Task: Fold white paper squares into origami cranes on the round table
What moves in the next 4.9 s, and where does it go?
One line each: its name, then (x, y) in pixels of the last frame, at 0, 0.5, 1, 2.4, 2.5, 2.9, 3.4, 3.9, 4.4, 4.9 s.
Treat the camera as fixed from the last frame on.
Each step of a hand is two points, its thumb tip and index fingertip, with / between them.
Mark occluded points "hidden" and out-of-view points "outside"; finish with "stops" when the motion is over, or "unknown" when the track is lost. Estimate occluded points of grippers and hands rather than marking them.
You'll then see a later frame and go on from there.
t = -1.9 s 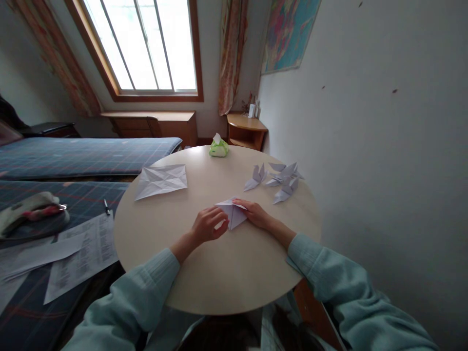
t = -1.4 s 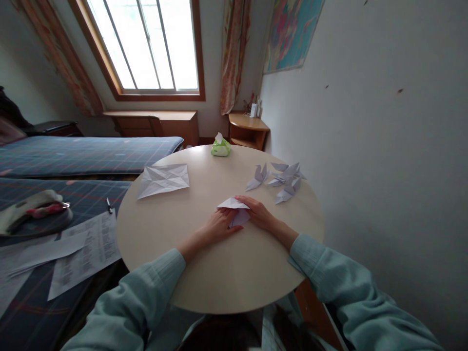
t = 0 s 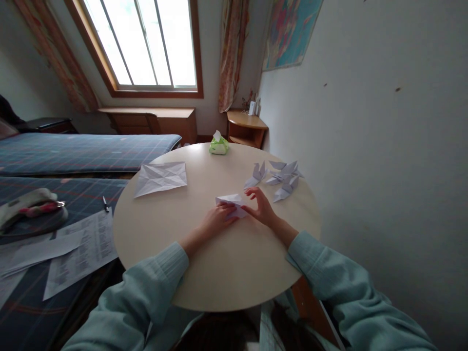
left hand: (238, 218)/(239, 209) (237, 221)/(237, 210) (233, 216)/(236, 210) (233, 231)/(242, 217) (233, 231)/(241, 219) (233, 232)/(240, 218) (233, 232)/(239, 220) stops
right hand: (244, 205)/(246, 198) (246, 204)/(240, 200) (251, 210)/(242, 207) (239, 204)/(236, 202) (239, 204)/(236, 203) (237, 206)/(234, 206) (236, 208)/(232, 205) (234, 209)/(231, 207) (239, 208)/(239, 188) (236, 203)/(237, 199)

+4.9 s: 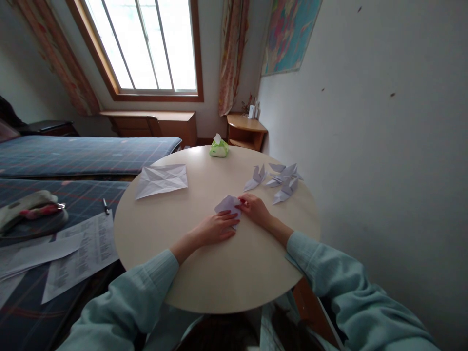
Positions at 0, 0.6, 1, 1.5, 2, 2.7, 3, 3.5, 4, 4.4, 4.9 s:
left hand: (233, 234)/(240, 223) (234, 234)/(240, 223) (235, 212)/(232, 204) (239, 203)/(236, 202) (240, 202)/(235, 202) (237, 202)/(240, 200) (239, 203)/(240, 202) (238, 200)/(239, 199) (234, 206)/(236, 199) (238, 227)/(241, 219) (240, 228)/(243, 220)
right hand: (237, 205)/(237, 201) (237, 205)/(236, 200) (239, 208)/(237, 198) (238, 214)/(237, 196) (238, 215)/(235, 197) (239, 207)/(236, 197) (238, 206)/(236, 198) (238, 209)/(236, 197) (236, 206)/(236, 196) (234, 204)/(236, 195) (242, 200)/(238, 195)

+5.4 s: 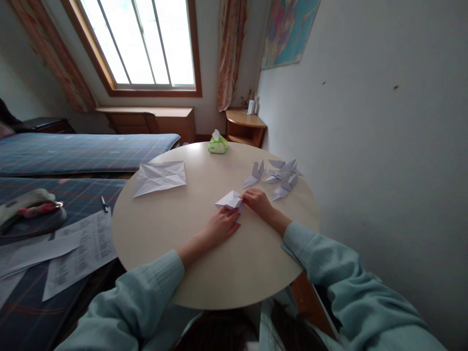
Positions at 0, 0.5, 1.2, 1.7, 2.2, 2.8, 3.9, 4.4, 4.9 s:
left hand: (239, 225)/(241, 216) (240, 226)/(241, 217) (237, 204)/(237, 198) (235, 198)/(237, 198) (234, 200)/(236, 199) (234, 197)/(236, 196) (233, 198)/(236, 196) (231, 212)/(240, 210) (217, 206)/(223, 203)
right hand: (241, 198)/(243, 201) (239, 197)/(240, 199) (238, 198)/(241, 200) (236, 199)/(237, 198) (238, 199)/(238, 199) (237, 198)/(236, 192) (238, 197)/(238, 197) (238, 205)/(234, 204) (235, 209)/(232, 205)

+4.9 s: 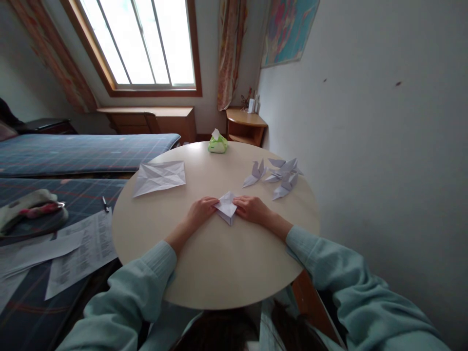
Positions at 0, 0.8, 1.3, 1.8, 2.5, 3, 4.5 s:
partly folded white origami paper: (227, 207) (230, 207) (232, 207) (233, 208) (237, 205) (236, 207) (232, 207)
left hand: (216, 206)/(222, 202) (223, 200)/(222, 199) (224, 198)/(221, 200) (223, 198)/(222, 203) (236, 202)/(228, 204) (227, 202)/(224, 202) (224, 200)/(228, 200)
right hand: (235, 209)/(232, 204) (237, 202)/(230, 198) (237, 199)/(231, 197) (233, 201)/(230, 199) (235, 195)/(237, 201) (234, 202)/(232, 199) (239, 203)/(230, 200)

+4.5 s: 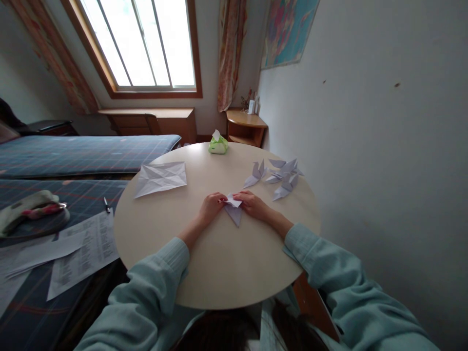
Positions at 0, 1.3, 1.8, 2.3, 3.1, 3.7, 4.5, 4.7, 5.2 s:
partly folded white origami paper: (233, 208) (232, 208) (232, 208) (227, 210) (225, 204) (224, 205) (227, 203) (228, 200) (229, 194)
left hand: (225, 201)/(228, 201) (229, 211)/(233, 201) (233, 224)/(234, 200) (220, 211)/(223, 206) (216, 198)/(219, 198) (219, 200)/(218, 195) (222, 195)/(218, 190) (222, 193)/(219, 193) (225, 195)/(222, 189)
right hand: (240, 204)/(231, 200) (237, 207)/(232, 201) (236, 221)/(231, 200) (233, 218)/(227, 203) (234, 199)/(235, 204) (231, 201)/(228, 193) (229, 197)/(229, 190) (229, 195)/(230, 194) (232, 191)/(238, 191)

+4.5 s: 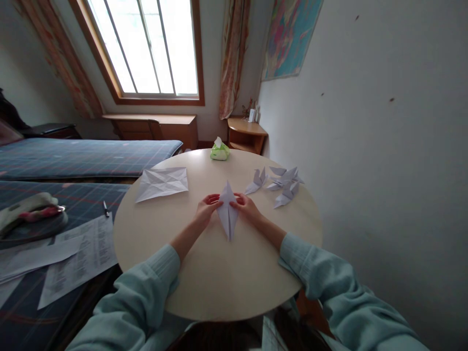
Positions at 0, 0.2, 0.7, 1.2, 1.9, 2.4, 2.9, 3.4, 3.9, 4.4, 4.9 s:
partly folded white origami paper: (228, 210) (229, 207) (230, 201) (220, 202) (227, 212) (226, 214) (225, 211) (226, 214) (226, 212) (223, 214) (226, 208)
left hand: (224, 202)/(219, 196) (224, 200)/(221, 200) (226, 202)/(223, 196) (220, 196)/(223, 198) (221, 211)/(226, 207) (220, 221)/(224, 209) (219, 204)/(219, 207) (219, 206)/(224, 204) (222, 209)/(220, 200) (220, 205)/(223, 200) (225, 217)/(230, 210)
right hand: (230, 204)/(230, 197) (231, 202)/(231, 201) (234, 198)/(239, 199) (233, 198)/(235, 193) (234, 207)/(232, 202) (233, 219)/(228, 209) (232, 205)/(234, 209) (233, 206)/(230, 203) (230, 210)/(230, 199) (230, 212)/(225, 203) (234, 210)/(233, 211)

